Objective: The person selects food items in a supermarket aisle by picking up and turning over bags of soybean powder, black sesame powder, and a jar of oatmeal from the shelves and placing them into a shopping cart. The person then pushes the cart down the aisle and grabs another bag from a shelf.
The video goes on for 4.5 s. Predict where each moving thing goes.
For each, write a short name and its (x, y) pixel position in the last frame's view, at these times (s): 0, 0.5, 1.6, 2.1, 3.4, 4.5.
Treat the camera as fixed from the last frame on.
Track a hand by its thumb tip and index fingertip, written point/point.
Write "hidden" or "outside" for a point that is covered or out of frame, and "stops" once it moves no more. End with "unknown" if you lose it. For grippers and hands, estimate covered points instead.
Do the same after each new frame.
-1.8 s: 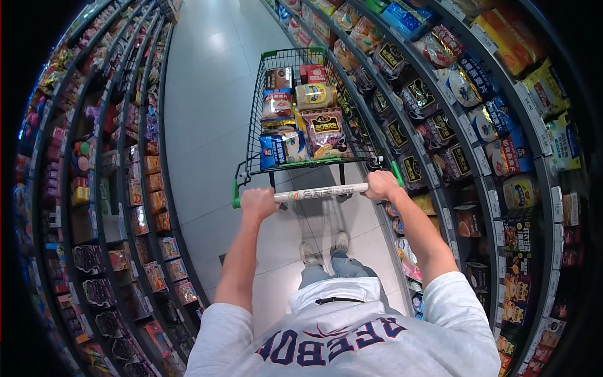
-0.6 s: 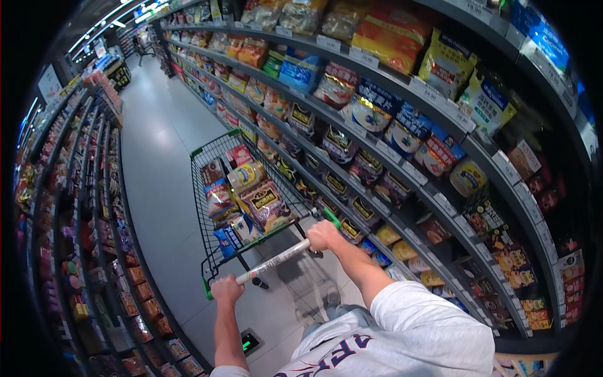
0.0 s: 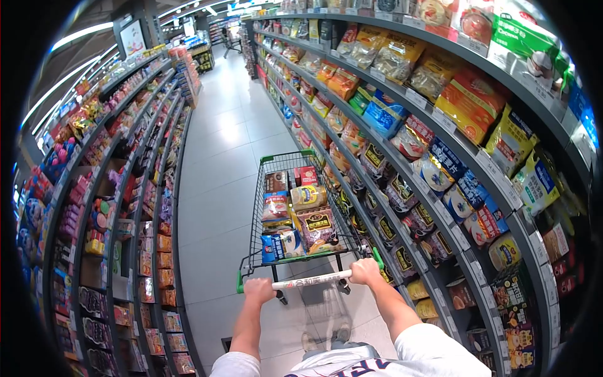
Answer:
green-trimmed wire shopping cart: (300, 219) (294, 219) (296, 218) (296, 218) (283, 199) (288, 162)
left hand: (272, 291)/(268, 288) (271, 291)/(268, 289) (272, 290)/(268, 288) (271, 290)/(268, 288) (265, 263)/(262, 261) (269, 215)/(265, 214)
right hand: (353, 278)/(355, 274) (354, 277)/(355, 273) (353, 277)/(355, 273) (353, 277)/(355, 273) (343, 251)/(345, 248) (337, 200)/(338, 199)

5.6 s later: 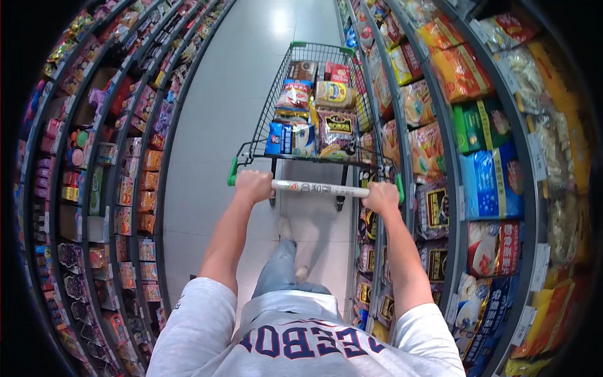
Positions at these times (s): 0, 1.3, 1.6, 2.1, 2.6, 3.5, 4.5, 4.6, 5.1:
green-trimmed wire shopping cart: (314, 118) (308, 66) (312, 57) (317, 43) (320, 35) (309, 27) (300, 28) stops
left hand: (270, 187)/(265, 185) (274, 132)/(270, 128) (279, 119)/(274, 116) (283, 98)/(278, 98) (286, 86)/(281, 86) (278, 76)/(275, 76) stops
right hand: (366, 197)/(370, 194) (362, 139)/(368, 137) (363, 127)/(369, 125) (366, 105)/(368, 105) (365, 92)/(367, 91) (355, 80)/(359, 78) (351, 78)/(354, 75) stops

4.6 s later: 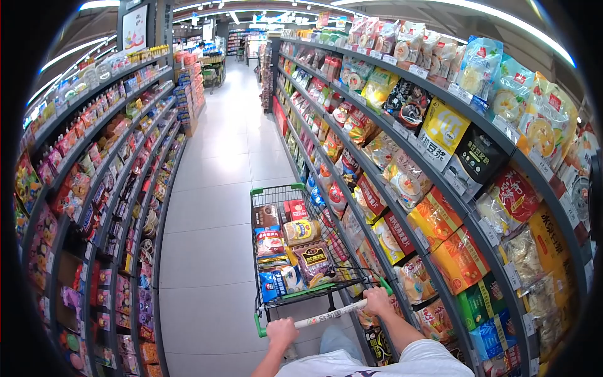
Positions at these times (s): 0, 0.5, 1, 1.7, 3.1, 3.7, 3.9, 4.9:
green-trimmed wire shopping cart: (297, 254) (301, 254) (309, 257) (344, 259) (357, 261) (361, 262) (361, 265) (383, 254)
orange soybean milk powder bag: (461, 260) (461, 260) (461, 260) (461, 260) (462, 262) (462, 263) (462, 262) (407, 299)
left hand: (295, 330)/(290, 326) (294, 330)/(290, 327) (294, 329)/(290, 326) (296, 326)/(290, 325) (308, 328)/(296, 327) (308, 328)/(295, 327) (307, 328)/(294, 327) (327, 311)/(327, 302)
right hand: (365, 304)/(367, 300) (366, 303)/(367, 299) (367, 302)/(368, 298) (369, 300)/(371, 294) (460, 275)/(468, 281) (462, 275)/(473, 282) (462, 275)/(470, 281) (419, 319)/(417, 312)

